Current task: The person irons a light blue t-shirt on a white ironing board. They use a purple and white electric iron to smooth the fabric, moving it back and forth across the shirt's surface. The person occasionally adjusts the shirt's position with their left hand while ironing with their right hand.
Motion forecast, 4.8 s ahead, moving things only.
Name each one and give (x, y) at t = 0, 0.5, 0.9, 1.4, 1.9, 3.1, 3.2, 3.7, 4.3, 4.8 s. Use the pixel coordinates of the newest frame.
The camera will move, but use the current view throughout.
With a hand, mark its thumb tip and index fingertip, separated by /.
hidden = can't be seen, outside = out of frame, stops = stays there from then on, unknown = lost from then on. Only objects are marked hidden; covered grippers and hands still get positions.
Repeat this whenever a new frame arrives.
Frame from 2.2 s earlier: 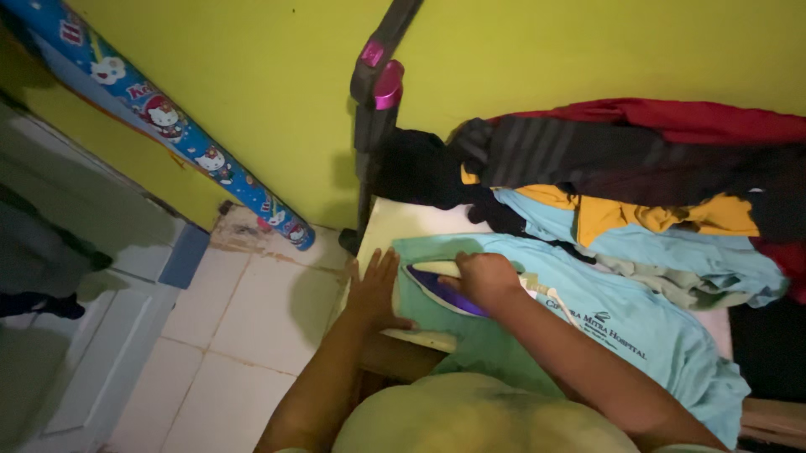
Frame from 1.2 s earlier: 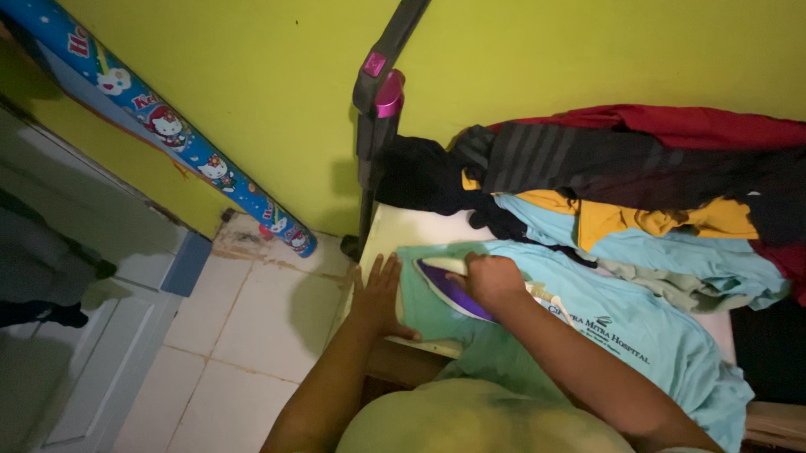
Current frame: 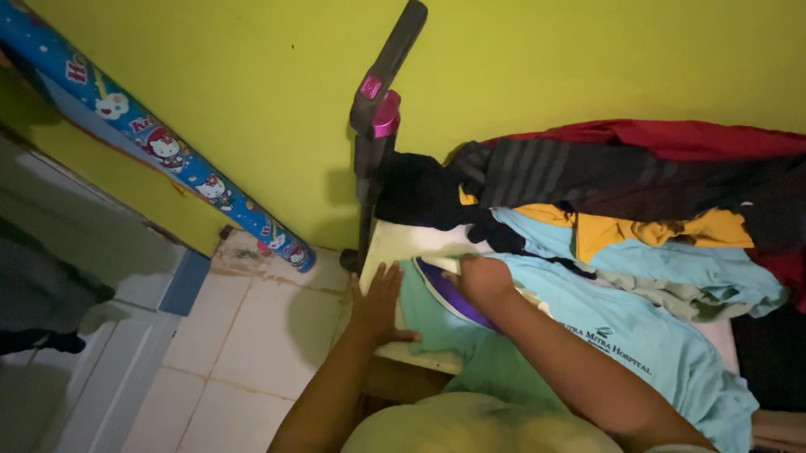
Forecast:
purple and white electric iron: (463, 292) (469, 282) (490, 291) (480, 282) (447, 319) (454, 304) (455, 303) (470, 300) (488, 306) (499, 308)
left hand: (417, 344)/(397, 271) (417, 344)/(398, 269) (416, 344)/(398, 268) (408, 346)/(395, 268) (411, 344)/(398, 265) (412, 349)/(397, 266) (412, 350)/(398, 268) (412, 349)/(400, 267) (434, 334)/(423, 272) (423, 339)/(408, 270)
right hand: (446, 278)/(467, 272) (451, 266)/(477, 261) (475, 275)/(497, 274) (478, 265)/(483, 268) (440, 295)/(444, 271) (449, 291)/(452, 261) (449, 286)/(452, 258) (467, 281)/(472, 256) (489, 284)/(490, 255) (499, 285)/(511, 262)

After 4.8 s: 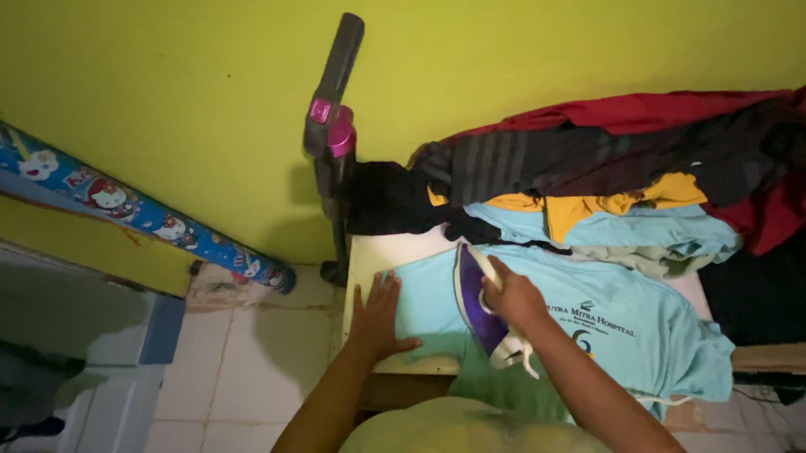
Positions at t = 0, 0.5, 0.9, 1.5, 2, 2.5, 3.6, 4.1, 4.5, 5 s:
purple and white electric iron: (487, 303) (470, 307) (436, 325) (435, 320) (432, 321) (444, 306) (453, 280) (469, 324) (485, 298) (481, 291)
right hand: (484, 281)/(491, 256) (462, 285)/(461, 257) (424, 305)/(426, 277) (423, 302)/(424, 273) (425, 305)/(426, 277) (437, 290)/(437, 262) (440, 263)/(437, 240) (466, 316)/(462, 283) (481, 281)/(478, 253) (471, 273)/(470, 245)

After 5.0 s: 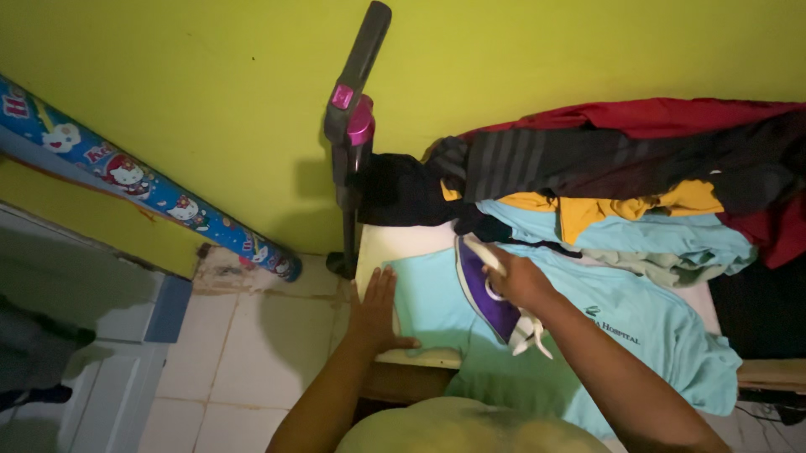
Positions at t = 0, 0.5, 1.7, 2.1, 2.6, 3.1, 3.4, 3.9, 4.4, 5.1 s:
purple and white electric iron: (492, 289) (450, 321) (467, 275) (465, 277) (462, 273) (461, 261) (465, 301) (467, 301) (466, 275) (470, 278)
right hand: (483, 270)/(484, 242) (439, 308)/(438, 278) (472, 278)/(470, 255) (453, 279)/(475, 261) (445, 276)/(466, 258) (440, 256)/(469, 249) (445, 302)/(467, 283) (451, 306)/(470, 286) (448, 275)/(473, 260) (453, 282)/(482, 271)

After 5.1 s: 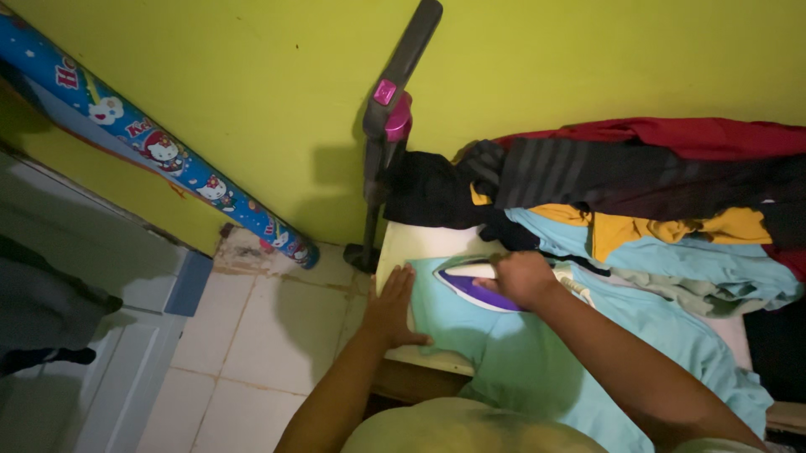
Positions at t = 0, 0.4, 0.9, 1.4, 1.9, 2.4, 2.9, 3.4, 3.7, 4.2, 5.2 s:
purple and white electric iron: (492, 283) (494, 318) (493, 318) (493, 317) (485, 294) (482, 285) (523, 287) (617, 322) (746, 342) outside outside
light blue printed t-shirt: (586, 359) (586, 359) (586, 359) (586, 359) (586, 359) (586, 359) (586, 359) (586, 359) (583, 368) (557, 357) (570, 371)
left hand: (429, 346)/(409, 271) (430, 345)/(409, 269) (427, 345)/(409, 272) (430, 347)/(410, 271) (428, 348)/(411, 271) (432, 341)/(412, 268) (432, 339)/(412, 265) (432, 329)/(418, 267) (512, 332)/(519, 295) (496, 278)/(489, 253) (474, 279)/(472, 273)
right hand: (474, 286)/(505, 277) (477, 329)/(495, 306) (480, 330)/(501, 313) (479, 327)/(502, 307) (469, 294)/(495, 282) (462, 278)/(488, 274) (491, 274)/(520, 277) (587, 304)/(606, 285) (710, 343)/(721, 323) (777, 335)/(798, 332) outside

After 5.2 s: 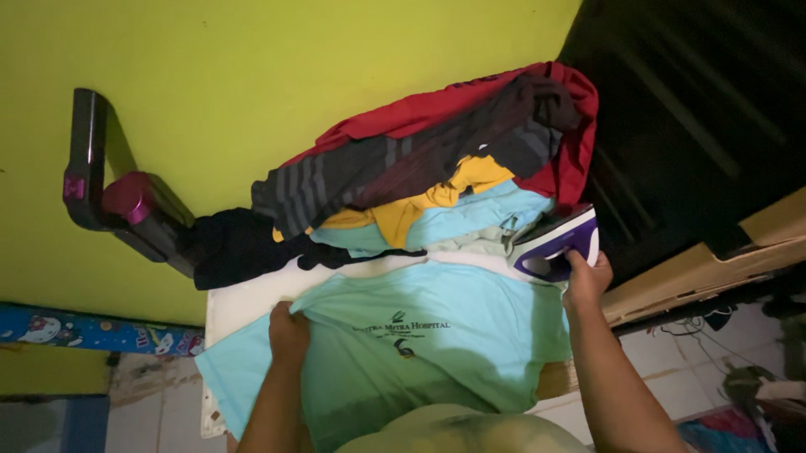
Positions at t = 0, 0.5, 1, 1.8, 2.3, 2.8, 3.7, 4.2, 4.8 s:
purple and white electric iron: (559, 247) (551, 244) (539, 244) stops
light blue printed t-shirt: (405, 352) (406, 349) (391, 356) (365, 311) (373, 324) (372, 331) stops
left hand: (299, 311)/(296, 306) (299, 314)/(296, 306) (284, 329)/(283, 314) (231, 236)/(222, 234) (279, 305)/(266, 279) (256, 342)/(247, 350) (308, 326)/(280, 299) (361, 348)/(350, 311) (345, 307)/(340, 267)
right hand: (569, 247)/(578, 241) (547, 263)/(598, 261) (447, 293)/(456, 269) (458, 194)/(462, 185) (434, 240)/(436, 227) (465, 299)/(470, 299) (433, 286)/(445, 265) (392, 295)/(387, 290) (425, 262)/(416, 245)

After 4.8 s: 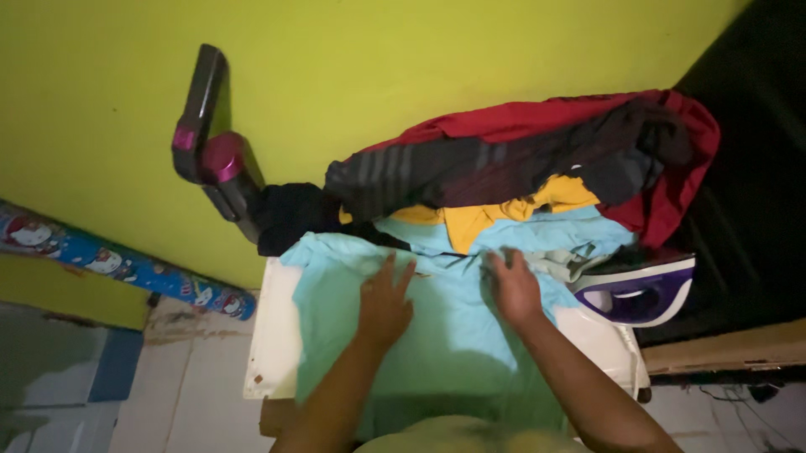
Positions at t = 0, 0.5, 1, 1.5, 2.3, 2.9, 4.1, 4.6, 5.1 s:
purple and white electric iron: (637, 293) (637, 293) (637, 293) (637, 293) (637, 293) (629, 293) (338, 354) (323, 355) (323, 354)
light blue printed t-shirt: (431, 337) (436, 324) (429, 328) (426, 330) (434, 341) (423, 323) stops
left hand: (407, 306)/(411, 265) (415, 287)/(413, 256) (414, 301)/(411, 262) (403, 329)/(392, 293) (353, 326)/(340, 291) (366, 341)/(348, 304) (319, 371)/(306, 312) (318, 379)/(306, 312) (319, 381)/(305, 314)
right hand: (495, 279)/(490, 260) (492, 270)/(499, 260) (488, 273)/(502, 262) (430, 332)/(435, 292) (521, 333)/(536, 300) (623, 303)/(643, 298) (349, 352)/(374, 333) (341, 366)/(363, 342) (343, 361)/(367, 339)

